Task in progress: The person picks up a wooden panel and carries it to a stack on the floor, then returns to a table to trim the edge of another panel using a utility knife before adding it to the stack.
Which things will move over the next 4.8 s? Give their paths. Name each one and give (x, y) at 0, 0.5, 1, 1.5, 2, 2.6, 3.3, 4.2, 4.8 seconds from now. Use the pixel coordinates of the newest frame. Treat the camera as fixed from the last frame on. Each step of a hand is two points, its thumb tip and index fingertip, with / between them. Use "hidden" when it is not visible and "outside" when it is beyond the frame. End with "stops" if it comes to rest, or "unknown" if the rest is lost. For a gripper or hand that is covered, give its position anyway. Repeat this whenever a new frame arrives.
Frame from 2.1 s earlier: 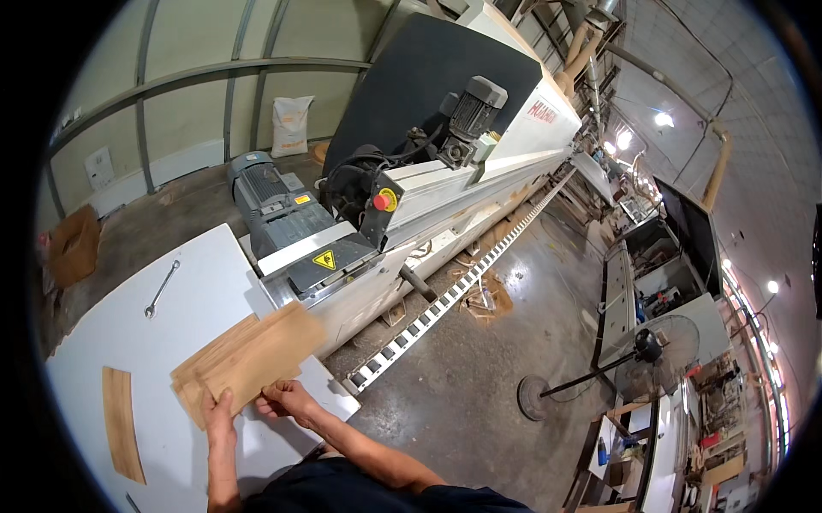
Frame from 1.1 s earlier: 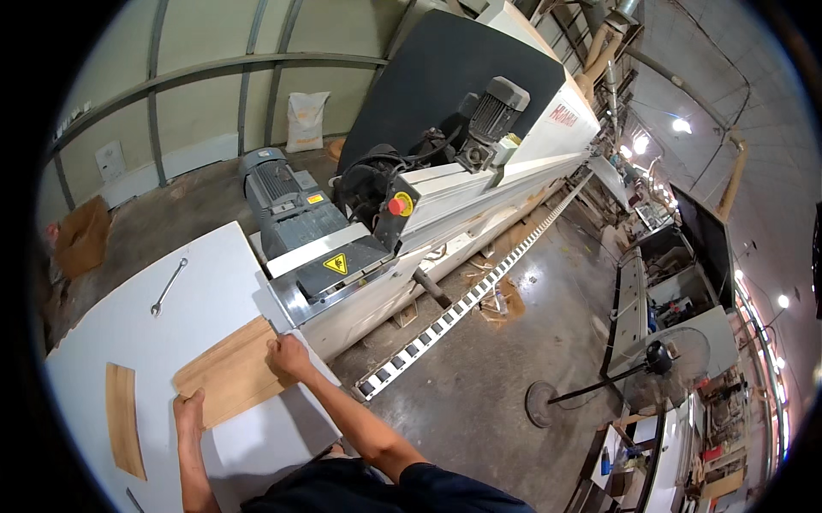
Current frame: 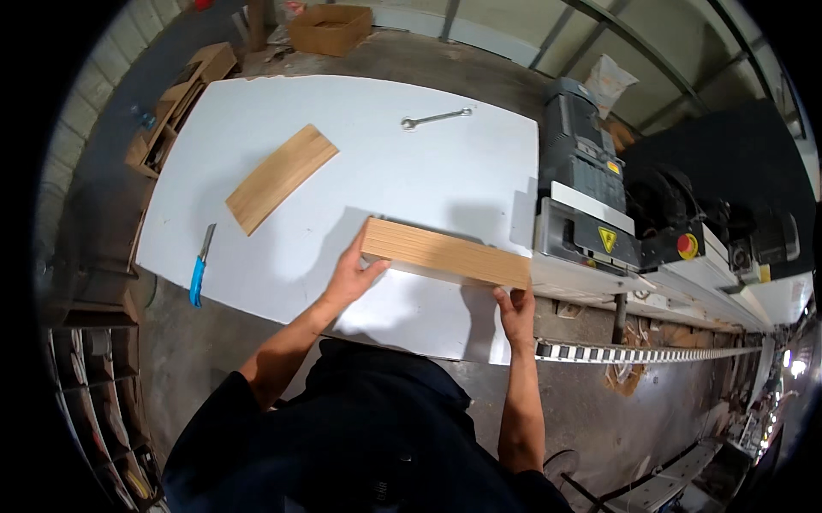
bundle of wooden panels: (446, 254) (436, 260) (421, 294) (372, 451) (386, 506) (359, 512) (342, 509) (339, 511) outside
left hand: (387, 264)/(370, 220) (376, 273)/(359, 230) (371, 317)/(348, 286) (385, 475)/(370, 470) (415, 512)/(413, 509) outside/(384, 512) outside/(366, 511) outside/(364, 512) (391, 506)/(392, 505)
right hand: (494, 292)/(518, 265) (498, 294)/(511, 270) (506, 285)/(506, 269) (372, 392)/(358, 379) (354, 489)/(349, 483) (331, 504)/(329, 499) (323, 495)/(323, 488) (315, 498)/(306, 487) (343, 487)/(337, 483)

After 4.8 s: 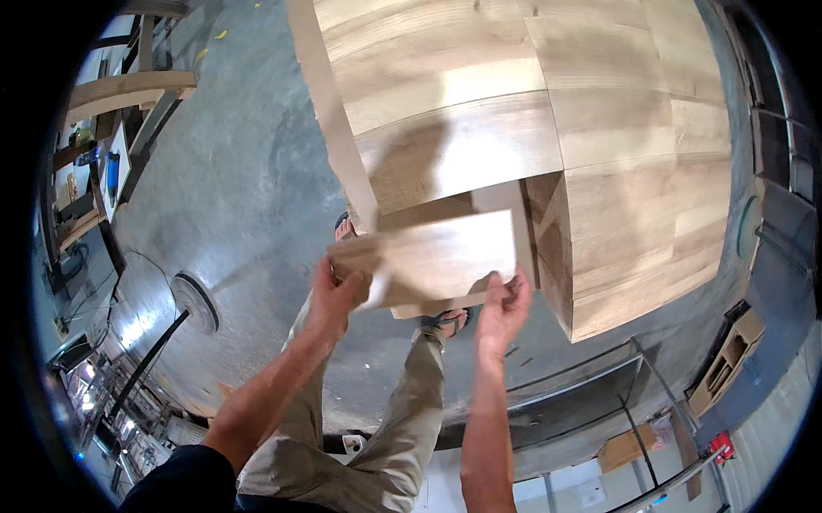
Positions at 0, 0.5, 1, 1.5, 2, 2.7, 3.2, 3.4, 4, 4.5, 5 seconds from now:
wooden panel: (426, 259) (457, 199) (477, 203) (493, 203) (482, 224) stops
blue utility knife: (656, 495) (656, 495) (656, 495) (656, 495) (656, 495) (656, 495) (649, 495) (627, 500) outside outside outside
left hand: (356, 273)/(347, 250) (399, 204)/(397, 194) (451, 245)/(460, 219) (460, 232)/(486, 223) (390, 373)/(386, 364) (640, 496)/(648, 493) (645, 490)/(653, 487) (616, 501)/(617, 496) (611, 509)/(606, 508) outside/(589, 509) outside
right hand: (496, 278)/(510, 265) (500, 212)/(509, 209) (439, 376)/(442, 367) (409, 423)/(416, 416) (424, 426)/(435, 420) outside (584, 508)/(590, 512) outside outside outside outside

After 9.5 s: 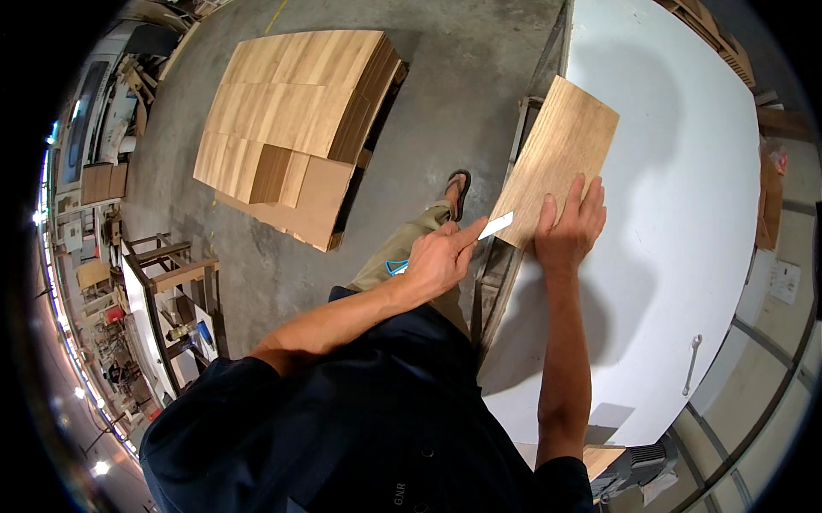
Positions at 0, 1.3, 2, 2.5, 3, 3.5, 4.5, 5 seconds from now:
blue utility knife: (451, 242) (482, 173) (494, 147) (501, 131) (517, 97) (508, 110) (440, 219) (468, 159)
left hand: (470, 246)/(482, 222) (505, 170)/(516, 152) (518, 143)/(530, 128) (524, 128)/(534, 116) (540, 91)/(541, 81) (547, 103)/(542, 108) (453, 255)/(488, 257) (492, 183)/(532, 183)

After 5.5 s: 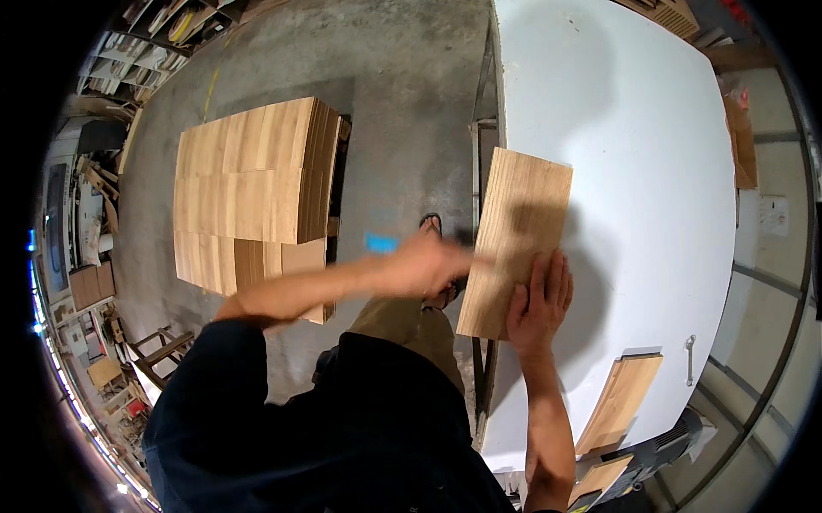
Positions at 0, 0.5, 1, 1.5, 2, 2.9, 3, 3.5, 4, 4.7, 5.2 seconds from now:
wooden panel: (518, 245) (518, 243) (518, 241) (517, 241) (518, 244) (514, 248) (512, 245) (509, 290) (532, 360) (523, 382) hidden
blue utility knife: (424, 253) (459, 127) (443, 224) (421, 300) (445, 151) (574, 98) stops
wooden panel: (598, 478) (598, 478) (598, 478) (598, 478) (598, 478) (598, 478) (598, 478) (598, 478) (598, 478) (585, 402) (536, 379)
left hand: (456, 267)/(491, 259) (488, 125)/(506, 105) (470, 235)/(495, 228) (443, 308)/(480, 293) (481, 157)/(508, 140) (527, 155)/(522, 119) (494, 174)/(479, 159) (483, 227)/(480, 237) (516, 307)/(504, 308) (577, 341)/(579, 335) (570, 335)/(588, 317)

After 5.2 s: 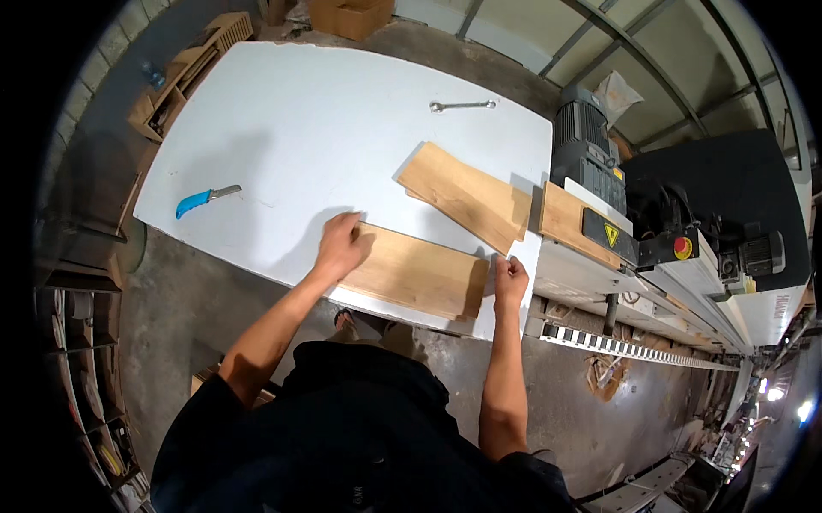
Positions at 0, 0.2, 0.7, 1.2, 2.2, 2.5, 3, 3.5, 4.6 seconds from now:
wooden panel: (503, 199) (503, 199) (503, 199) (503, 199) (503, 199) (503, 199) (503, 199) (503, 199) (440, 224)
wooden panel: (460, 196) (458, 193) (438, 259) (423, 267) hidden hidden hidden hidden hidden
wooden panel: (575, 224) (575, 224) (575, 224) (577, 229) (383, 265) (379, 261) (368, 263) stops
wooden panel: hidden hidden hidden hidden (517, 198) (517, 198) (576, 227) (476, 233) hidden
left hand: (369, 238)/(362, 217) (399, 190)/(388, 179) (353, 253)/(354, 252) (295, 326)/(302, 244) (95, 267)/(62, 214) (115, 280)/(77, 220) (127, 315)/(75, 231) (408, 270)/(400, 243) (364, 240)/(361, 232)
right hand: (500, 258)/(500, 263) (496, 239)/(496, 247) (487, 309)/(486, 310) (568, 235)/(549, 237) (412, 294)/(412, 288) (434, 286)/(417, 294) (558, 230)/(542, 226) (415, 299)/(406, 297) (506, 275)/(507, 270)

